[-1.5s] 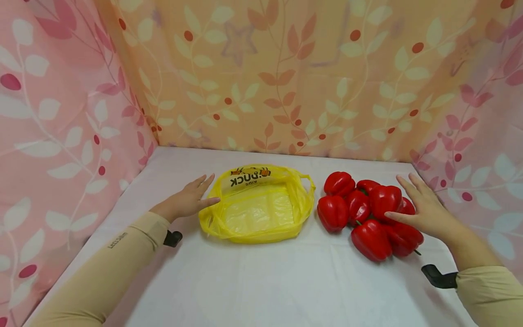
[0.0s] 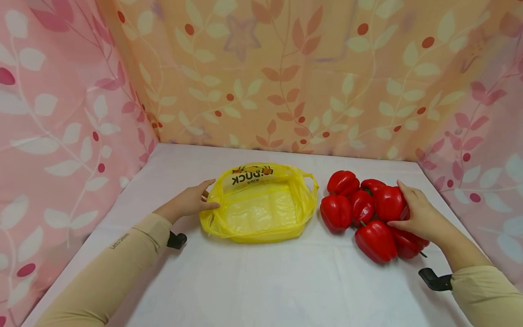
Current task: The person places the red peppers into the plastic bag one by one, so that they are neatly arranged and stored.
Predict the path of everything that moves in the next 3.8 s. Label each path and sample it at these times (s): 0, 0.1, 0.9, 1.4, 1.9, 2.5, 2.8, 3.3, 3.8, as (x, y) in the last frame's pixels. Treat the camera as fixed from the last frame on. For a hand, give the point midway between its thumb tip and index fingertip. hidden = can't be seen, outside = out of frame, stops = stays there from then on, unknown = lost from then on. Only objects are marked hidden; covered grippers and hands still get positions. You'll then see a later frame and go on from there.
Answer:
red bell pepper: (390, 203) (389, 203) (393, 201) (396, 195) (390, 184) (369, 173) (354, 170) (323, 167) (301, 171)
left hand: (216, 193) (216, 195) (215, 198) (215, 197) (214, 198) (213, 203) stops
right hand: (394, 204) (393, 204) (397, 201) (400, 195) (395, 185) (374, 172) (358, 168) (326, 165) (303, 170)

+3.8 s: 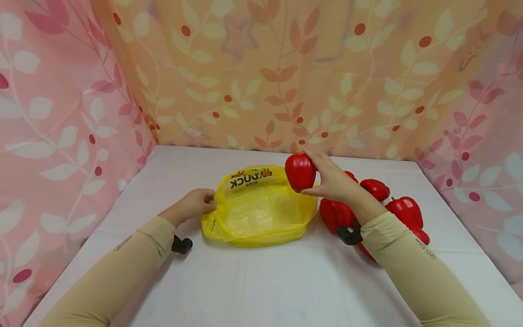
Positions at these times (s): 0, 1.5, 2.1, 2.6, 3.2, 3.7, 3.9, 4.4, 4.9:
red bell pepper: (300, 173) (247, 186) (240, 189) (240, 195) (240, 201) (238, 197) stops
right hand: (302, 171) (247, 185) (242, 187) (242, 195) (241, 200) (239, 196) (240, 195) stops

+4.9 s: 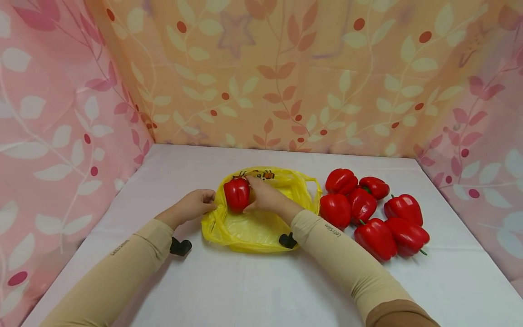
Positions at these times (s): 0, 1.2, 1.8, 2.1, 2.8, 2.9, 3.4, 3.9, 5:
right hand: (243, 194) (255, 181) (282, 168) (305, 164) (358, 170) (366, 173) (396, 187) (408, 203) (410, 210)

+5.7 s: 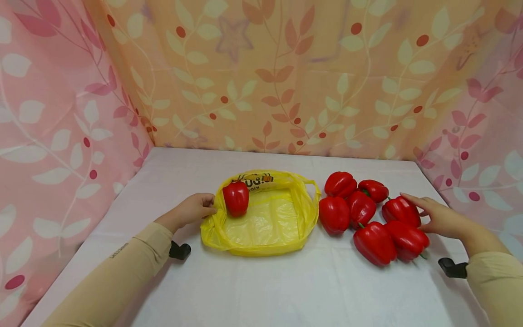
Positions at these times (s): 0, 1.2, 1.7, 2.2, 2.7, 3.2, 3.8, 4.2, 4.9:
red bell pepper: (401, 212) (405, 206) (407, 198) (398, 185) (375, 175) (344, 166) (311, 165) (294, 167) (271, 176)
right hand: (408, 215) (411, 208) (414, 200) (405, 185) (383, 174) (352, 165) (316, 163) (299, 165) (274, 175)

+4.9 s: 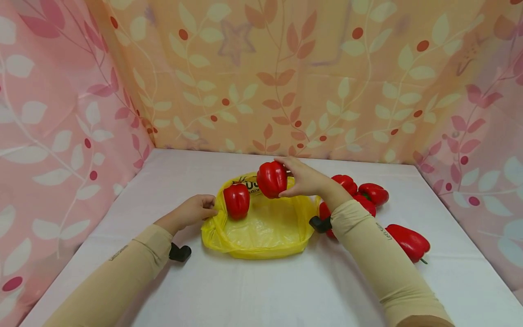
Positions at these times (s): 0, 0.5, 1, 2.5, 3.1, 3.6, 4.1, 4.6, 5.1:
red bell pepper: (272, 179) (266, 186) (263, 191) (257, 195) stops
right hand: (275, 177) (269, 184) (265, 189) (258, 193) (260, 191) (263, 191) (273, 184) (297, 175) (330, 181)

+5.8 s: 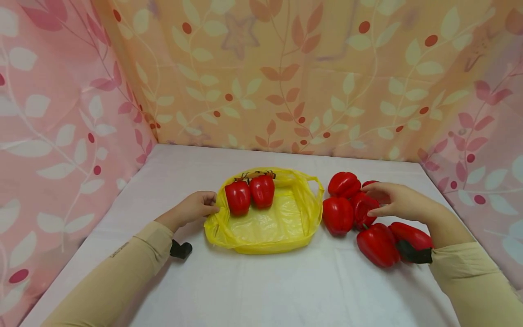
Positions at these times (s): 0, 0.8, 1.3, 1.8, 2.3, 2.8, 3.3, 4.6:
red bell pepper: (378, 245) (378, 245) (379, 248) (378, 249) (374, 249) (371, 251) (371, 247) (339, 200)
right hand: (366, 204) (375, 230) (374, 237) (372, 238) (370, 242) (368, 244) (370, 240) (340, 193)

